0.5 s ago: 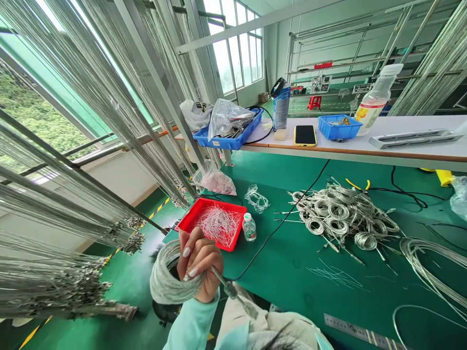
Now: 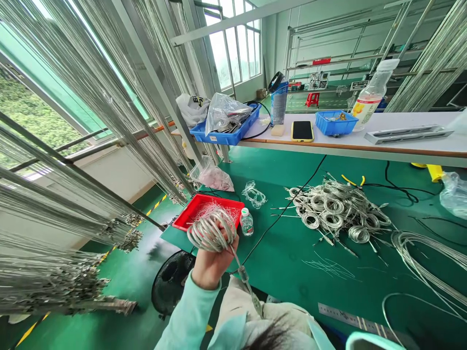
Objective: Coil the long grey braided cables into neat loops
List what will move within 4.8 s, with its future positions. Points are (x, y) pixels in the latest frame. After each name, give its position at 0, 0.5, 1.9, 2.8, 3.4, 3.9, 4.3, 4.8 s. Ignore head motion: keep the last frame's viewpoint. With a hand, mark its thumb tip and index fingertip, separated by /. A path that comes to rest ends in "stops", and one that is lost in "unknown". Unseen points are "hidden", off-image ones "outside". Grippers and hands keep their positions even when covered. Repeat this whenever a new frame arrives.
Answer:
coiled grey braided cable: (212, 231) (239, 240) (244, 231) (257, 234) (254, 228) (251, 229) (248, 224) (249, 222)
left hand: (223, 222)/(217, 224) (246, 221)/(238, 228) (243, 226)/(246, 225) (264, 220)/(263, 226) (260, 219)/(257, 221) (253, 219)/(248, 218) (248, 215)/(243, 215) (248, 212)/(243, 212)

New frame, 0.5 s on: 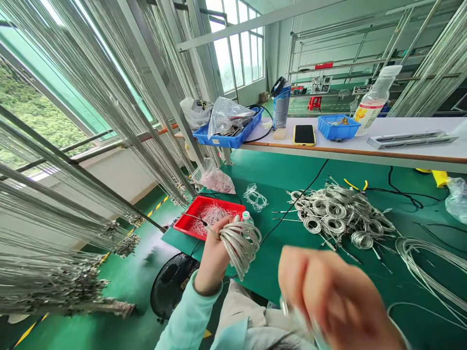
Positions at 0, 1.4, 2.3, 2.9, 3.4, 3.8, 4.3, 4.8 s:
coiled grey braided cable: (239, 245) (245, 236) (258, 238) (254, 232) (251, 233) (249, 228) stops
left hand: (247, 226)/(239, 233) (244, 230)/(247, 229) (265, 225)/(263, 230) (261, 223)/(258, 225) (254, 223)/(249, 222) (249, 219)/(244, 219) stops

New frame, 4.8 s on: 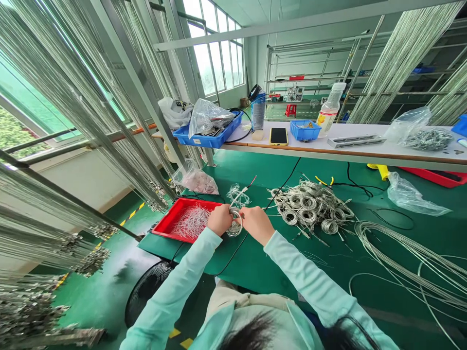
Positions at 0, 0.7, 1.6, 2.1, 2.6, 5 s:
coiled grey braided cable: (234, 223) (233, 219) (234, 217) (236, 217) (237, 217) (232, 213)
left hand: (234, 213)/(230, 213) (231, 209)/(227, 210) (232, 207)/(228, 208) (235, 208)/(231, 209) (236, 207)/(233, 207) (241, 204)/(236, 205)
right hand: (237, 219)/(238, 219) (237, 220)/(238, 218) (243, 213)/(241, 212) (241, 215)/(244, 220) (241, 213)/(244, 216) (241, 206)/(241, 210)

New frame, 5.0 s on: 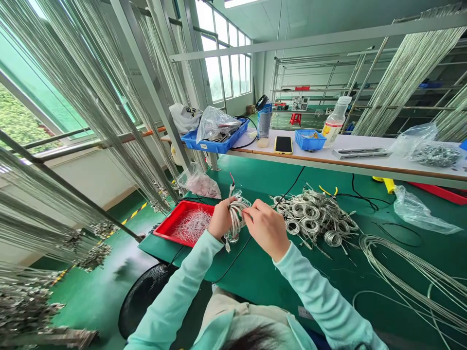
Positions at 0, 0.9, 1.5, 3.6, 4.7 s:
coiled grey braided cable: (236, 219) (238, 213) (236, 219) (235, 245) (237, 232)
right hand: (245, 212)/(244, 216) (252, 210)/(254, 203) (232, 225)/(236, 215) (238, 201)/(238, 208) (244, 228)/(247, 235)

